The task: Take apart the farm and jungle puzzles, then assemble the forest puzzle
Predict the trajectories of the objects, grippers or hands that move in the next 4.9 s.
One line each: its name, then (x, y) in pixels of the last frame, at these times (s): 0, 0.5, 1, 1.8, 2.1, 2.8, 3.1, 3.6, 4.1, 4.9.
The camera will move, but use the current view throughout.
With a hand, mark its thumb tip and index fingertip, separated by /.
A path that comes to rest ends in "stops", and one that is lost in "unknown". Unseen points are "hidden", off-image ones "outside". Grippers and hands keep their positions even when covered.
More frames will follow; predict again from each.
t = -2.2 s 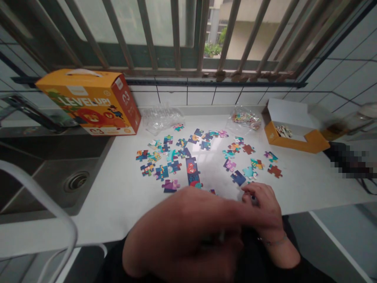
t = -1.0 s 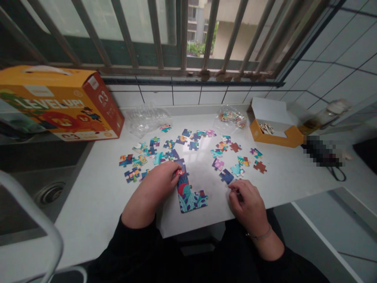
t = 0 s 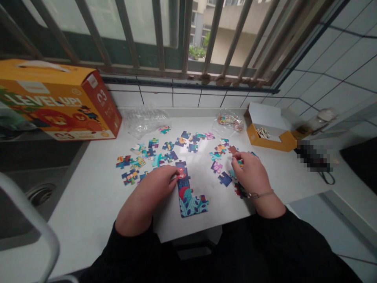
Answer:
reddish-brown puzzle piece: (233, 150) (234, 149) (234, 150) (224, 157) (213, 165) (201, 175) (200, 182) (221, 168) (222, 170) (254, 184)
left hand: (177, 177)/(179, 180) (173, 177)/(176, 177) (174, 179)/(177, 176) (170, 179)/(176, 174) (170, 178)/(176, 174) (154, 166)/(155, 161) (183, 170)/(181, 175) (244, 243)/(240, 220) (245, 244)/(246, 232) (184, 180)/(179, 187)
right hand: (234, 159)/(233, 159) (234, 146)/(236, 147) (232, 148)/(234, 147) (226, 163)/(226, 145) (215, 171)/(218, 152) (204, 181)/(204, 168) (205, 189)/(200, 181) (224, 173)/(222, 165) (221, 178)/(225, 167) (260, 175)/(263, 173)

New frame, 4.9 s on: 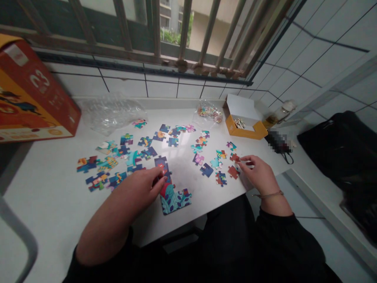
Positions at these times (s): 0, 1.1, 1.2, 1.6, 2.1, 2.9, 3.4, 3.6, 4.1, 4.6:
reddish-brown puzzle piece: (233, 171) (233, 171) (233, 171) (233, 171) (233, 171) (235, 172) (201, 171) (188, 170) (177, 180) (177, 183)
reddish-brown puzzle piece: (235, 159) (175, 169) (175, 170) stops
left hand: (164, 178)/(159, 187) (164, 185)/(168, 180) (166, 185)/(169, 180) (168, 183)/(171, 180) stops
right hand: (238, 164)/(240, 162) (181, 176)/(175, 174) (182, 177)/(174, 174) (180, 176)/(173, 174) (180, 177)/(174, 174) (233, 177)/(235, 166) (205, 171)/(205, 162) (190, 174)/(189, 164) (180, 181)/(181, 178) (181, 183)/(181, 182)

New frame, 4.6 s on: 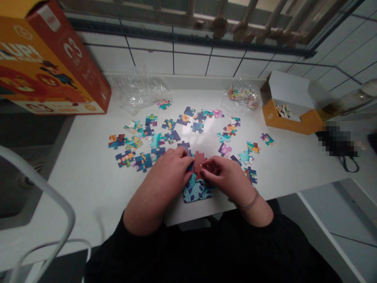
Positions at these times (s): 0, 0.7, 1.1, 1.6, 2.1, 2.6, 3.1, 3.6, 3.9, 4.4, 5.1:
left hand: (189, 172)/(193, 165) (193, 168)/(192, 162) (192, 169)/(192, 162) (193, 168)/(192, 162) (193, 169)/(192, 162) (193, 168)/(192, 163) (193, 169)/(192, 162) (193, 168)/(192, 162) (193, 169)/(193, 163) (193, 170)/(194, 163) (198, 166)/(200, 168)
right hand: (203, 171)/(203, 170) (204, 170)/(203, 167) (205, 169)/(201, 168) (203, 169)/(199, 170) (206, 170)/(200, 169) (203, 169)/(200, 169) (211, 171)/(205, 164) (200, 162)/(202, 168) (203, 160)/(203, 166) (218, 159)/(216, 162) (255, 178)/(253, 170)

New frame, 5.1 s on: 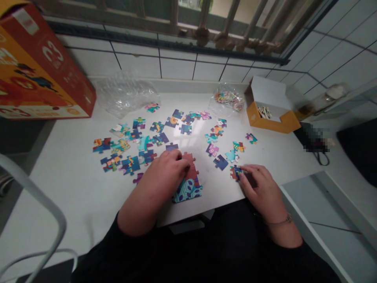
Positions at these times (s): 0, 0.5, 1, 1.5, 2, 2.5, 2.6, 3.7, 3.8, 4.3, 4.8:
dark multicolored puzzle piece: (236, 173) (234, 172) (231, 173) (218, 159) (185, 149) stops
left hand: (186, 168)/(189, 169) (184, 169)/(188, 171) (174, 166)/(174, 160) (175, 167)/(173, 161) (176, 170)/(176, 160) (180, 171)/(184, 156) (180, 170)/(184, 156) (180, 171)/(183, 158) (180, 171)/(184, 157) (179, 169)/(182, 157) (180, 173)/(183, 158)
right hand: (240, 176)/(239, 168) (240, 180)/(239, 170) (229, 179)/(235, 175) (219, 167)/(217, 156) (192, 154)/(183, 148) (190, 153)/(183, 152) (190, 153)/(183, 152) (192, 150)/(187, 152) (196, 146)/(188, 149) (248, 141)/(250, 142) (233, 146)/(238, 146)

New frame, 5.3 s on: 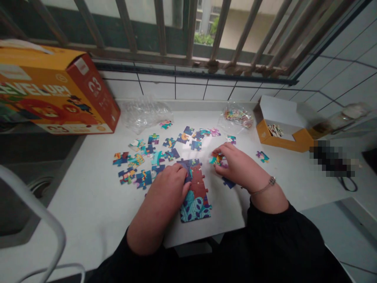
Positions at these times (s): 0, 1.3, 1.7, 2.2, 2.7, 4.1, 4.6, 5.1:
teal, orange and brown puzzle piece: (217, 160) (216, 161) (216, 161) (216, 161) (216, 161) (216, 161) (217, 157) (207, 144)
left hand: (187, 182)/(187, 180) (217, 272)/(206, 257) (165, 176)/(166, 176) (173, 180)/(172, 172) (171, 179)/(169, 170) (185, 193)/(191, 187) stops
right hand: (218, 165)/(214, 158) (208, 138)/(207, 137) (214, 137)/(213, 136) (214, 135)/(214, 135) unknown

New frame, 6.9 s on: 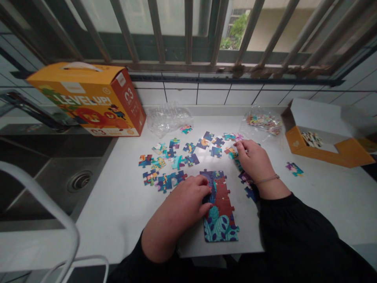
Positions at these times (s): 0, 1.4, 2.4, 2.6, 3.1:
navy blue puzzle piece: (250, 193) (250, 193) (251, 193) (251, 195) (230, 172)
right hand: (238, 145)/(234, 149) (265, 182)/(266, 183) (257, 201)/(254, 191) (256, 203)/(251, 190) (232, 180)/(229, 172)

